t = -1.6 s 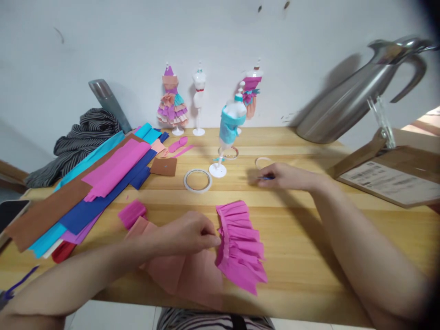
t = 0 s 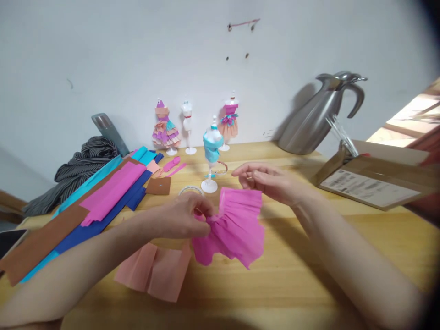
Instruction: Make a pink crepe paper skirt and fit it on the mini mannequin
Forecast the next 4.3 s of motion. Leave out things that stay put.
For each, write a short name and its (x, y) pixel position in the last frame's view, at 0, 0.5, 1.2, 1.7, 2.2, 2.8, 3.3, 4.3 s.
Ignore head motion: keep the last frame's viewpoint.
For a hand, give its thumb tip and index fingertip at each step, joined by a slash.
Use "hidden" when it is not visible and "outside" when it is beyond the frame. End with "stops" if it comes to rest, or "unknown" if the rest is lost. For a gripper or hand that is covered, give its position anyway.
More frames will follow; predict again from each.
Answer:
pink pleated crepe paper skirt: (232, 227) (241, 225) (269, 204) (293, 194) (270, 189) (262, 200) (222, 230) (241, 222)
peach crepe paper strip: (157, 268) (157, 268) (187, 245) (193, 238) (178, 243) stops
left hand: (204, 230)/(209, 231) (216, 222)/(226, 223) (216, 234)/(218, 199) (210, 226)/(213, 205) (250, 168)/(257, 172) (254, 182)/(249, 185) (228, 210)/(234, 207) (211, 200)/(220, 200)
right hand: (249, 177)/(234, 178) (245, 202)/(236, 198) (274, 182)/(276, 182) (300, 165)/(301, 168) (269, 163)/(267, 159) (281, 167)/(260, 167) (235, 200)/(219, 202) (235, 203)/(244, 206)

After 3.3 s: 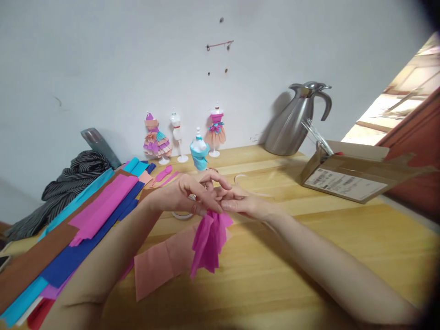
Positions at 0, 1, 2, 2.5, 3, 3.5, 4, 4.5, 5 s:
pink pleated crepe paper skirt: (210, 238) (230, 228) (253, 237) (257, 240) (260, 243) (236, 226) (233, 228) (220, 199) (215, 189)
left hand: (213, 218)/(220, 214) (202, 208)/(210, 208) (190, 177)/(192, 168) (202, 186)/(203, 187) (204, 189)/(203, 193) (205, 193)/(206, 192) (197, 193)/(204, 193) (196, 182)/(189, 191) (193, 172)/(192, 180)
right hand: (220, 208)/(207, 210) (222, 211)/(231, 213) (239, 207)/(265, 217) unknown

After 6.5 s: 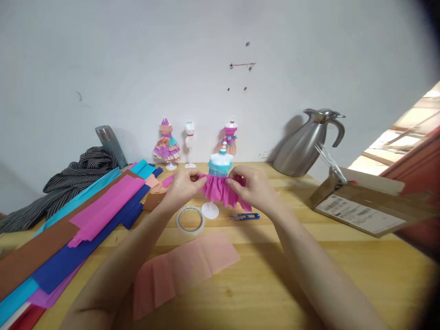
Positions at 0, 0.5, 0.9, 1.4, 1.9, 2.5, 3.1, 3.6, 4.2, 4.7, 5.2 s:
left hand: (206, 179)/(206, 185) (209, 176)/(205, 183) (208, 176)/(204, 184) (206, 175)/(201, 182) (205, 177)/(201, 185) (206, 175)/(201, 181) (208, 175)/(203, 180) (206, 175)/(201, 179) (209, 176)/(209, 175) (212, 172)/(205, 171) (209, 168)/(202, 180)
right hand: (228, 180)/(233, 184) (228, 180)/(232, 184) (229, 176)/(234, 186) (232, 164)/(231, 179) (229, 177)/(234, 184) (229, 177)/(232, 181) (225, 177)/(232, 177) (223, 176)/(222, 177) (223, 176)/(220, 176) (222, 176)/(223, 176) (221, 177)/(224, 177)

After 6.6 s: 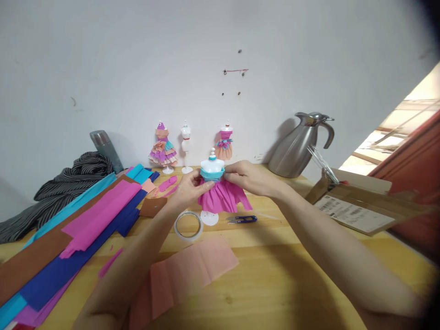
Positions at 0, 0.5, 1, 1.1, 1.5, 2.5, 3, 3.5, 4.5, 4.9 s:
pink pleated crepe paper skirt: (223, 196) (223, 199) (220, 200) (220, 199) (219, 205) (225, 218) (225, 218) (227, 218) (232, 216) (229, 208)
mini mannequin with turquoise bodice: (212, 172) (214, 175) (214, 175) (214, 175) (216, 180) (219, 190) (224, 190) (226, 190) (232, 190) (229, 181)
left hand: (216, 183)/(214, 175) (217, 185)/(217, 178) (218, 187)/(218, 177) (217, 187)/(218, 177) (217, 194)/(221, 182) (215, 205)/(221, 191) (218, 202)/(219, 182) (220, 204)/(222, 183) (225, 200)/(225, 189) (222, 187)/(218, 188)
right hand: (226, 177)/(233, 184) (226, 178)/(235, 185) (230, 183)/(228, 187) (230, 183)/(228, 187) (239, 187)/(231, 190) (247, 193)/(236, 196) (242, 193)/(234, 200) (240, 194)/(238, 204) (238, 196)/(233, 197) (237, 189)/(236, 192)

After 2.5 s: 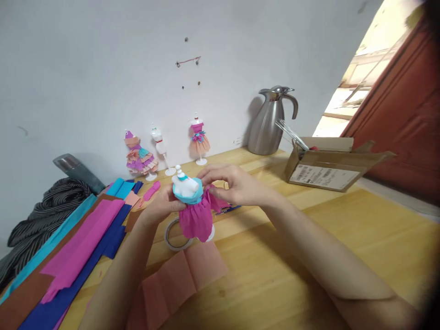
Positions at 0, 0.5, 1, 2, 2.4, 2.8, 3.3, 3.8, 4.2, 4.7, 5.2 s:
pink pleated crepe paper skirt: (198, 218) (199, 218) (200, 218) (204, 215) (201, 207) (202, 211) (200, 212) (196, 216) (196, 217) (200, 220) (205, 233)
mini mannequin with turquoise bodice: (188, 192) (191, 191) (192, 191) (197, 189) (195, 180) (191, 184) (188, 183) (188, 185) (189, 186) (188, 186) (189, 193)
left hand: (187, 207)/(195, 190) (190, 203)/(191, 182) (193, 205)/(194, 183) (195, 201)/(196, 189) (190, 187)/(189, 189) (200, 198)/(193, 181) (197, 198)/(193, 182) (195, 200)/(194, 185) (195, 202)/(195, 185) (193, 201)/(194, 186) (193, 213)/(197, 192)
right hand: (213, 189)/(201, 195) (209, 190)/(202, 199) (207, 191)/(207, 202) (206, 194)/(201, 195) (206, 186)/(205, 189) (201, 191)/(203, 193) (204, 191)/(198, 196) (207, 191)/(197, 195) (205, 195)/(202, 201) (206, 196)/(196, 201) (212, 209)/(190, 221)

